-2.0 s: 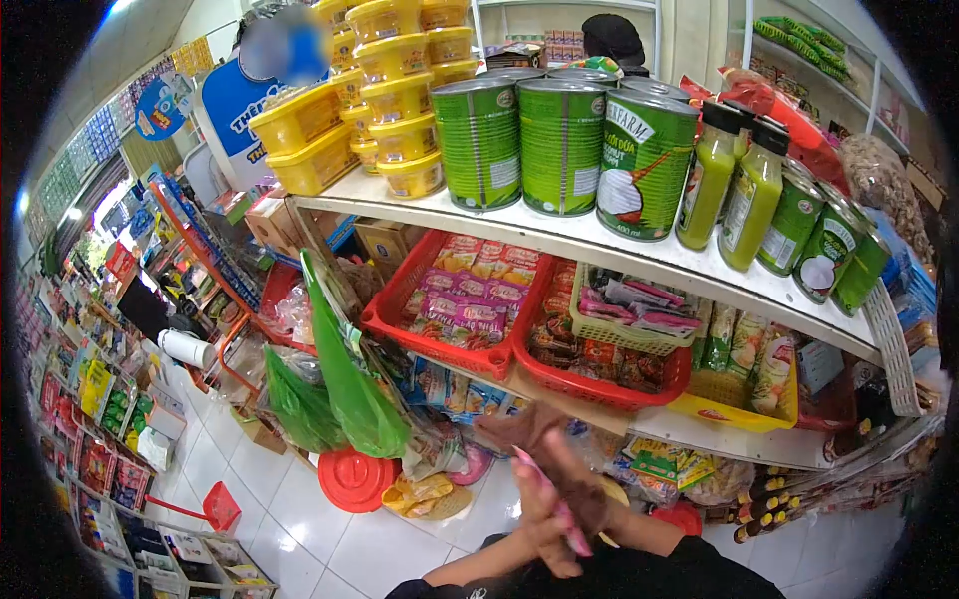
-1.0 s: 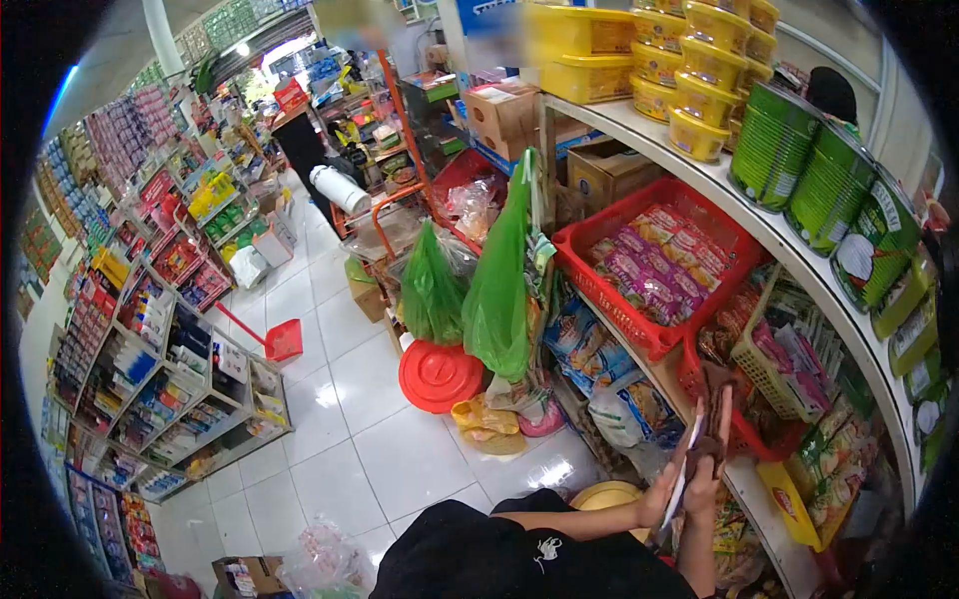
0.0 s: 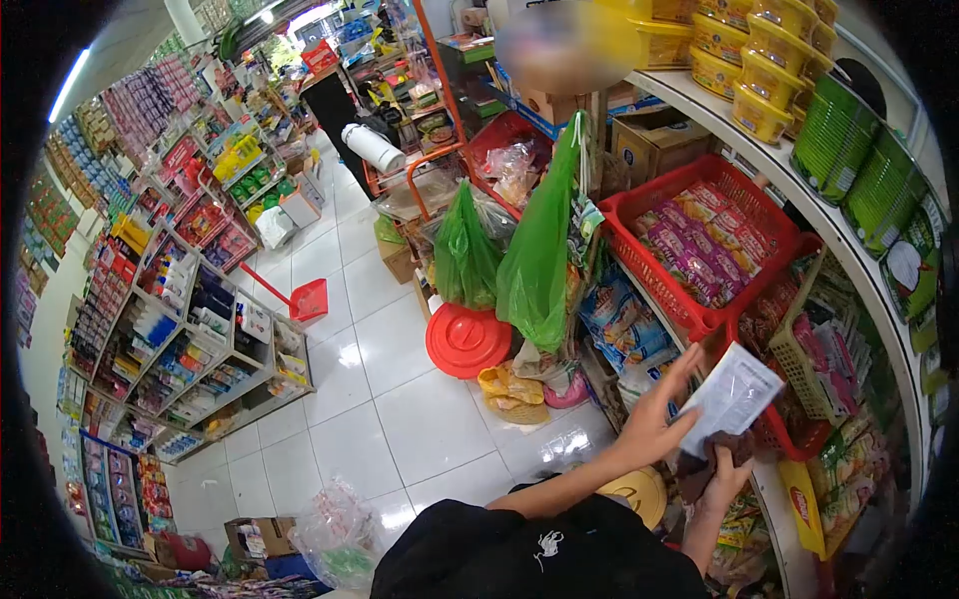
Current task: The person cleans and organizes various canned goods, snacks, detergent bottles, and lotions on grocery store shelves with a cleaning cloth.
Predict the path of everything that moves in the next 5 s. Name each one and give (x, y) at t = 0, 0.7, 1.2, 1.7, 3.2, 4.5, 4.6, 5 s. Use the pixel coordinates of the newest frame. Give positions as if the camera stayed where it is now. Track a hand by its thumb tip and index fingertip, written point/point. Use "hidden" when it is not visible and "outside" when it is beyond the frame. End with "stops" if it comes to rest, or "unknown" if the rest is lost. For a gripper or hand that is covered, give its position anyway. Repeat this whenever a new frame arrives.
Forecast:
brown cleaning cloth: (710, 461) (746, 385) (734, 427) (720, 463) (812, 497) (811, 496) (810, 497) (810, 511)
pink and white sachet: (730, 400) (736, 462) (717, 384) (737, 402) (852, 374) (854, 366) hidden hidden
left hand: (703, 417)/(701, 350) (729, 482)/(738, 425) (701, 402)/(668, 326) (721, 396)/(722, 380) (834, 355)/(848, 351) (845, 387)/(854, 358) (833, 408)/(847, 379) (613, 480)/(612, 478)
right hand: (717, 447)/(735, 425) (724, 453)/(752, 412) (657, 461)/(680, 435) (714, 459)/(738, 442) (813, 502)/(831, 495) (809, 498)/(830, 496) (810, 498)/(830, 495) (832, 517)/(853, 494)

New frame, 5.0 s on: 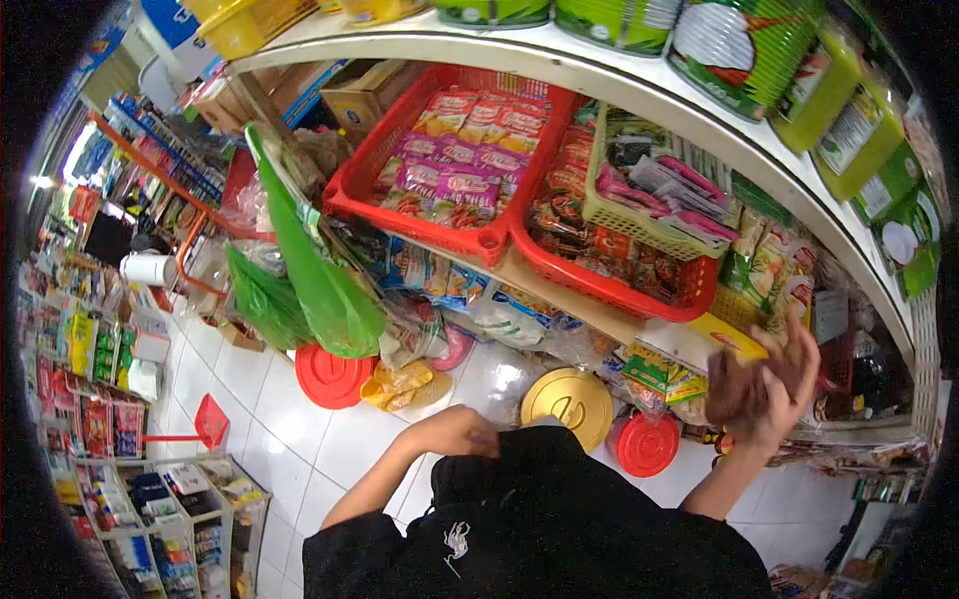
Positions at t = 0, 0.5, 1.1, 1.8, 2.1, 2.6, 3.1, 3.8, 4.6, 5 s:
brown cleaning cloth: (737, 389) hidden hidden hidden hidden hidden hidden outside outside (710, 576)
left hand: (493, 455)/(494, 450) (440, 487)/(438, 481) (450, 472)/(451, 464) (519, 497)/(528, 487) (505, 492)/(519, 480) (446, 460)/(483, 446) (551, 572)/(582, 548) outside/(665, 577) outside outside
right hand: (773, 382)/(787, 347) outside (688, 582)/outside (677, 598)/outside outside outside outside unknown

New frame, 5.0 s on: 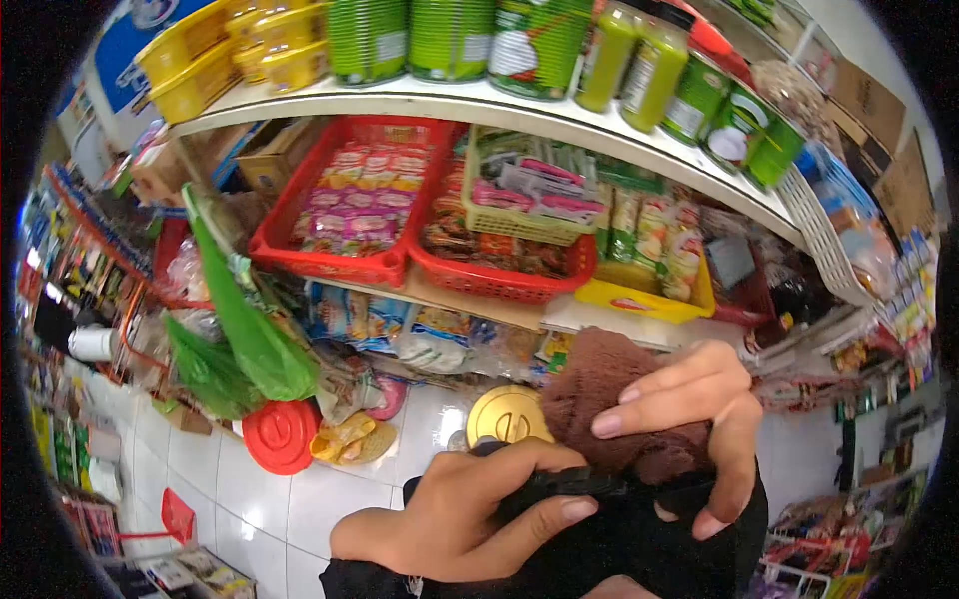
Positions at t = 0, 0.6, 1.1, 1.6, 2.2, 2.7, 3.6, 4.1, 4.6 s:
brown cleaning cloth: (611, 397) (598, 428) (570, 435) (550, 417) (533, 408) (501, 414) (524, 440) (532, 460) (530, 462)
left hand: (580, 505)/(573, 471) (595, 551)/(583, 502) (575, 534)/(599, 496) (608, 526)/(607, 452) (612, 541)/(594, 458) (610, 536)/(592, 426) (647, 530)/(619, 482) (646, 596)/(628, 551) outside/(642, 551)
right hand: (676, 494)/(679, 515) (692, 554)/(680, 576) (651, 513)/(658, 550) (595, 533)/(603, 546) (630, 499)/(632, 508) (609, 501)/(607, 501) (649, 537)/(645, 515) (657, 592)/(653, 562) (646, 572)/(633, 558)

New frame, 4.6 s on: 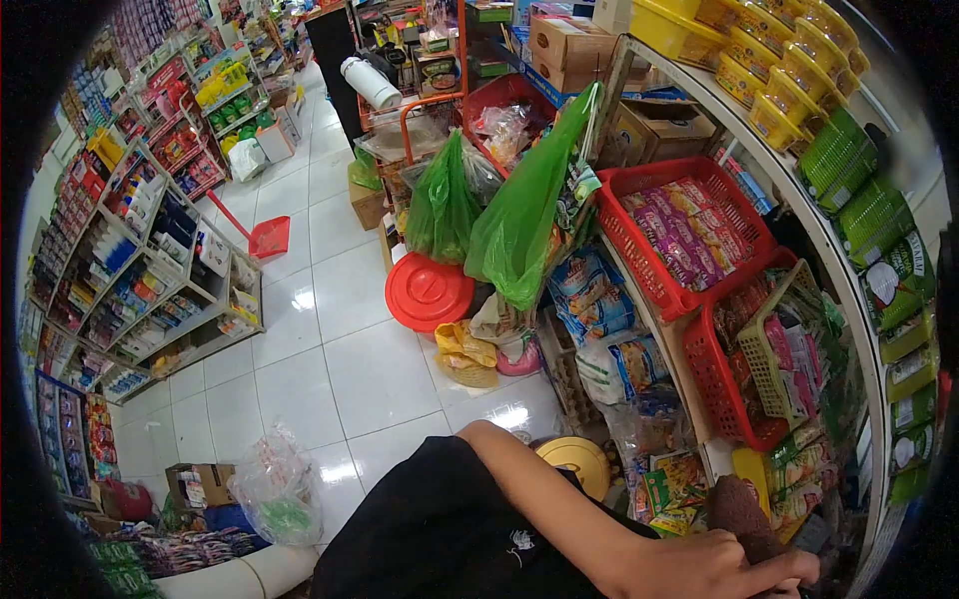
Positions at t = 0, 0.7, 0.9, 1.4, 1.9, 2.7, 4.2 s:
brown cleaning cloth: (742, 517) (733, 509) (732, 508) (769, 481) (766, 474) (744, 488) (699, 569)
left hand: outside/(808, 581) outside/(771, 584) (730, 595)/(764, 570) (729, 532)/(765, 506) (744, 503)/(755, 496) (711, 496)/(733, 486) (844, 541)/outside
right hand: outside outside outside (758, 556)/(763, 571) (772, 532)/(773, 534) (743, 542)/(740, 549) (719, 557)/(719, 558)

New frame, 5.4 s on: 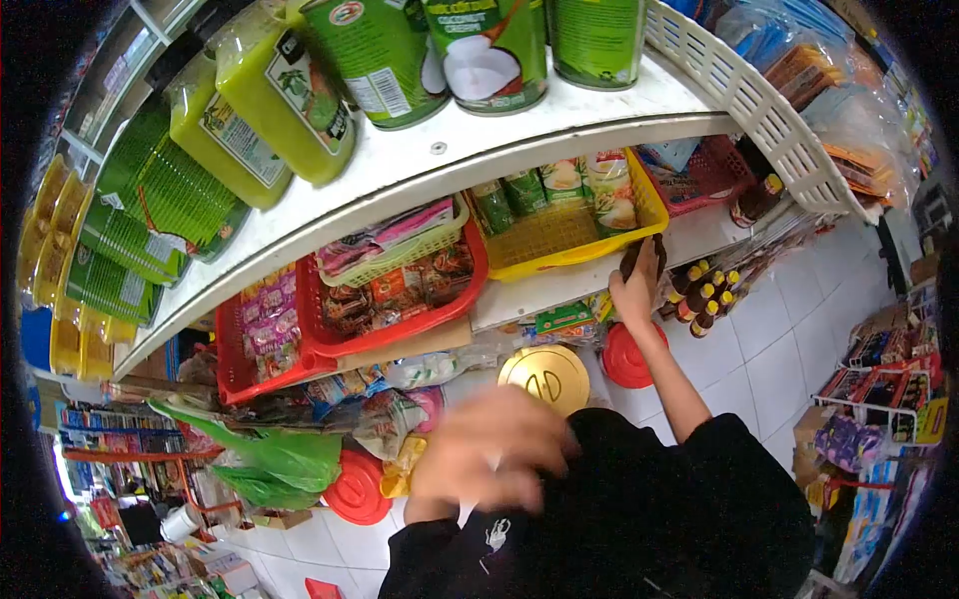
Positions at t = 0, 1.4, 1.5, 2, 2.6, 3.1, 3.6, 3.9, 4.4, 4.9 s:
brown cleaning cloth: (641, 261) (709, 232) (695, 229) (692, 229) (638, 256) (710, 217) (680, 236) (715, 226) (700, 242) (621, 284)
left hand: (529, 460)/(535, 444) (421, 296)/(409, 293) (418, 298)/(408, 295) stops
right hand: (622, 272)/(651, 236) (707, 248)/(717, 230) (693, 251)/(701, 236) (699, 248)/(704, 229) (648, 275)/(648, 253) (713, 233)/(716, 229) (699, 251)/(688, 229) (720, 250)/(716, 226) (708, 273)/(709, 242) (620, 319)/(625, 273)

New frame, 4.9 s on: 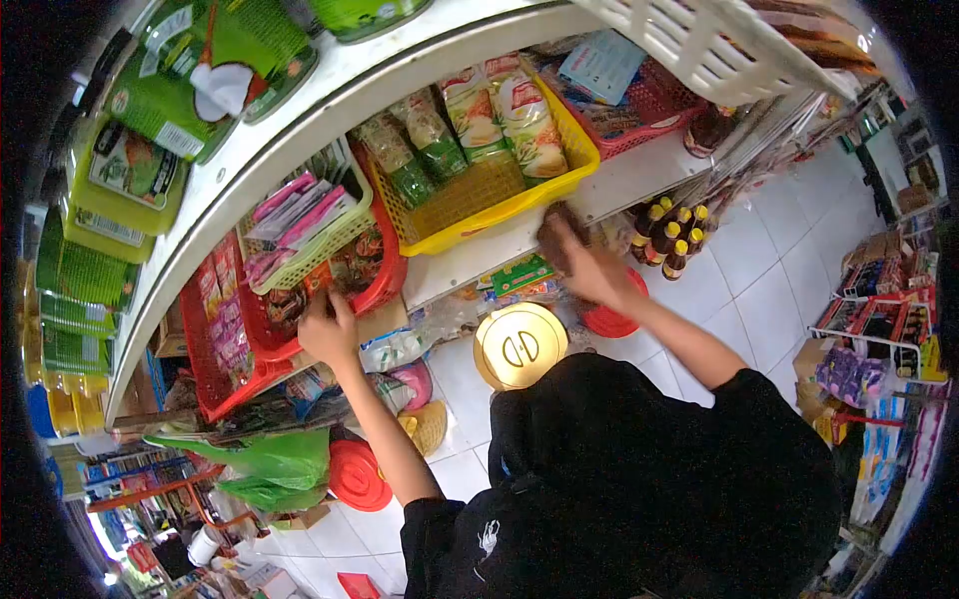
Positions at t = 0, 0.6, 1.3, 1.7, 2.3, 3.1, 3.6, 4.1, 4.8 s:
brown cleaning cloth: (560, 237) (543, 238) (430, 301) (636, 209) (458, 261) (580, 204) (565, 212) (494, 360) (217, 444)
left hand: (330, 289)/(325, 289) (328, 290)/(326, 290) (329, 288)/(327, 292) (326, 289)/(324, 290) (325, 290)/(322, 290) (329, 291)/(321, 287) (328, 292)/(324, 291) (482, 407)/(455, 370) (219, 434)/(211, 447)
right hand: (565, 274)/(563, 224) (552, 268)/(545, 219) (459, 325)/(430, 281) (636, 209)/(644, 189) (472, 275)/(463, 256) (565, 238)/(560, 222) (556, 234)/(569, 220) (512, 332)/(502, 313) (282, 369)/(272, 342)

